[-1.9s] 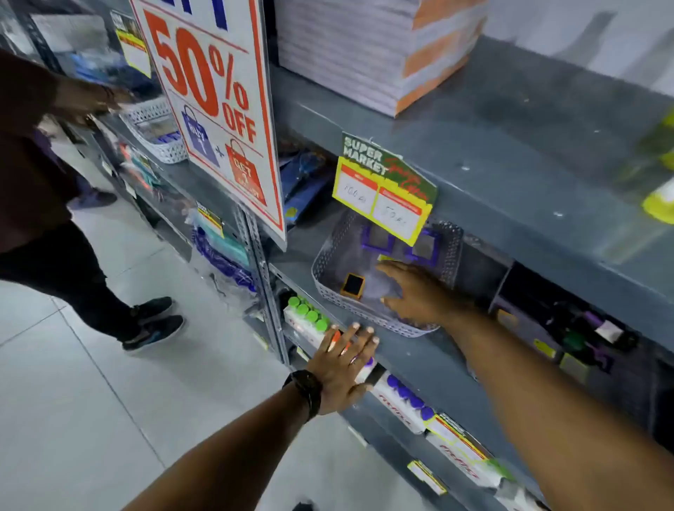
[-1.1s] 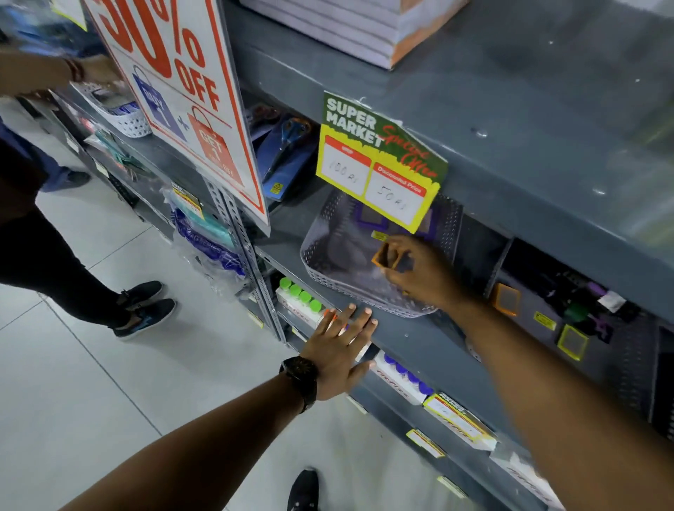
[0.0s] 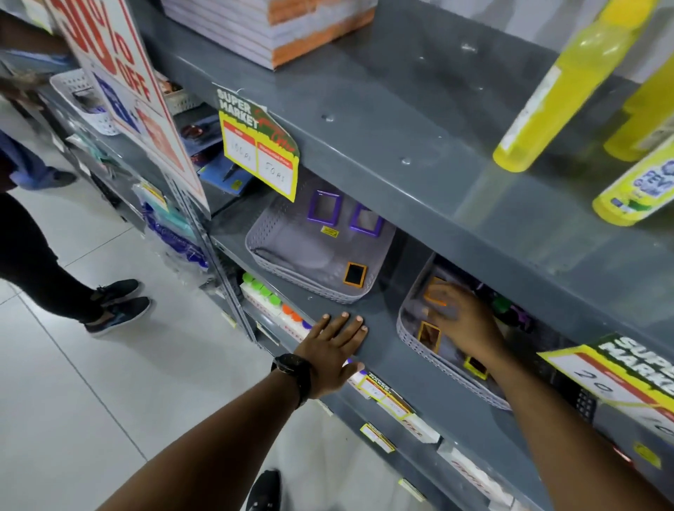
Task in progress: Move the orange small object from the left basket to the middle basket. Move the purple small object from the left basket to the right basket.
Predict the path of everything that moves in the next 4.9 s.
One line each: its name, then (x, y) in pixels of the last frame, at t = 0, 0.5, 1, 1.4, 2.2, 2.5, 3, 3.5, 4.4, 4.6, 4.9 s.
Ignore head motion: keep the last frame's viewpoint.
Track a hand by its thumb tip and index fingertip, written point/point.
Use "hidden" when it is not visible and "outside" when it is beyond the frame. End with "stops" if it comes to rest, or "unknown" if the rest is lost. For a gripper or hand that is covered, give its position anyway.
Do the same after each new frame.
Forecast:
small orange-framed mirror: (355, 274) (351, 274) (362, 253) (433, 298) (436, 290) stops
purple-framed mirror: (366, 220) (366, 220) (366, 220) (366, 220) (366, 220) (363, 221) (364, 218) (360, 215) (629, 421) outside outside
left hand: (359, 362)/(362, 328) (360, 362)/(361, 328) (358, 362)/(361, 328) (362, 363)/(362, 328) (361, 348)/(364, 318) (357, 345)/(362, 316) (355, 344)/(361, 315) (355, 344)/(362, 315) (480, 493)/(494, 445) outside/(536, 480) outside/(550, 474)
right hand: (421, 310)/(430, 297) (351, 287)/(344, 261) (358, 273)/(352, 237) (431, 325)/(424, 283) (402, 275)/(403, 247) (361, 242)/(362, 209) (358, 245)/(361, 221) (354, 240)/(357, 199) (604, 452)/(618, 380) outside outside

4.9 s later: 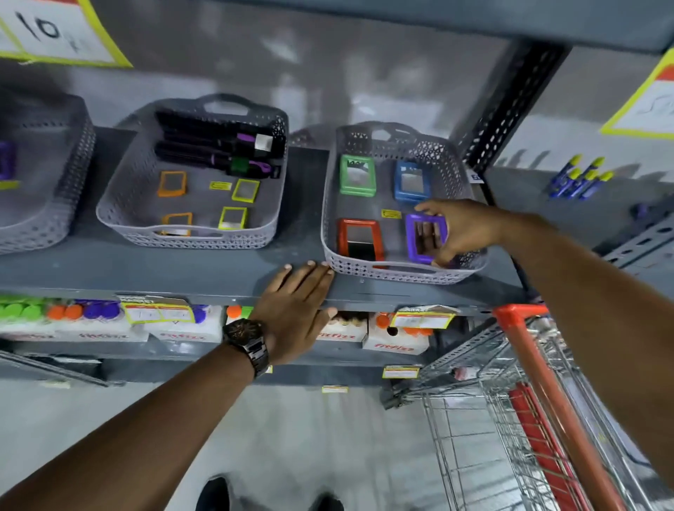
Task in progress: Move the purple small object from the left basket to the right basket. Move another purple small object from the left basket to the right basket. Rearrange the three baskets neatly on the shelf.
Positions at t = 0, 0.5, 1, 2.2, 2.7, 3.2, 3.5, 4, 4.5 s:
purple-framed mirror: (4, 160) (4, 160) (4, 160) outside (89, 135) (334, 178) (416, 220) (424, 243) (421, 245)
left hand: (330, 307)/(326, 271) (293, 304)/(283, 258) (86, 289)/(69, 249) (26, 291)/(32, 260) (89, 311)/(102, 279) (262, 307)/(274, 278) (293, 292)/(295, 268) (294, 287)/(296, 261) (183, 234)/(187, 200)
right hand: (435, 266)/(417, 207) (395, 215)/(376, 184) (81, 161)/(67, 130) outside (75, 175)/(77, 122) (336, 215)/(339, 173) (423, 259)/(410, 199) (438, 267)/(415, 205) (276, 200)/(282, 143)

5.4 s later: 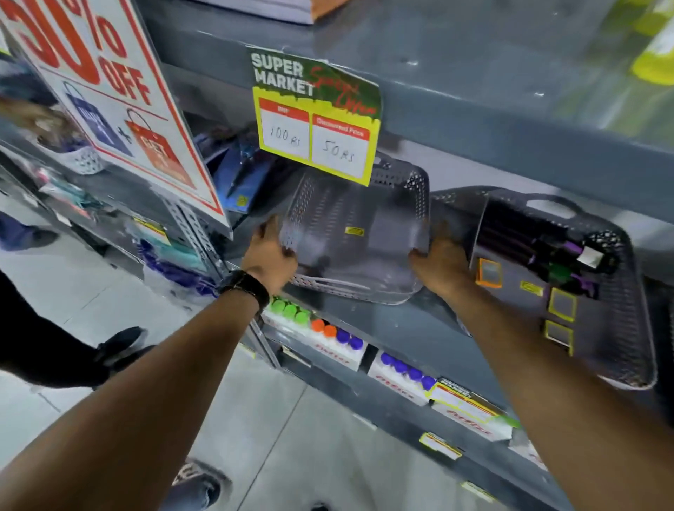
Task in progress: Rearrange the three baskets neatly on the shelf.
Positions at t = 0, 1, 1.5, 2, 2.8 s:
grey perforated plastic basket: (356, 230) (352, 228) (333, 222) stops
grey plastic basket with hairbrushes: (558, 287) (566, 293) (553, 297) (556, 302) (582, 317)
left hand: (284, 253)/(275, 217) (356, 231)/(334, 197) (486, 291)/(463, 239) (463, 302)/(468, 267) outside
right hand: (412, 251)/(438, 221) (474, 254)/(489, 224) (636, 347)/(661, 313) (642, 379)/(665, 327) outside

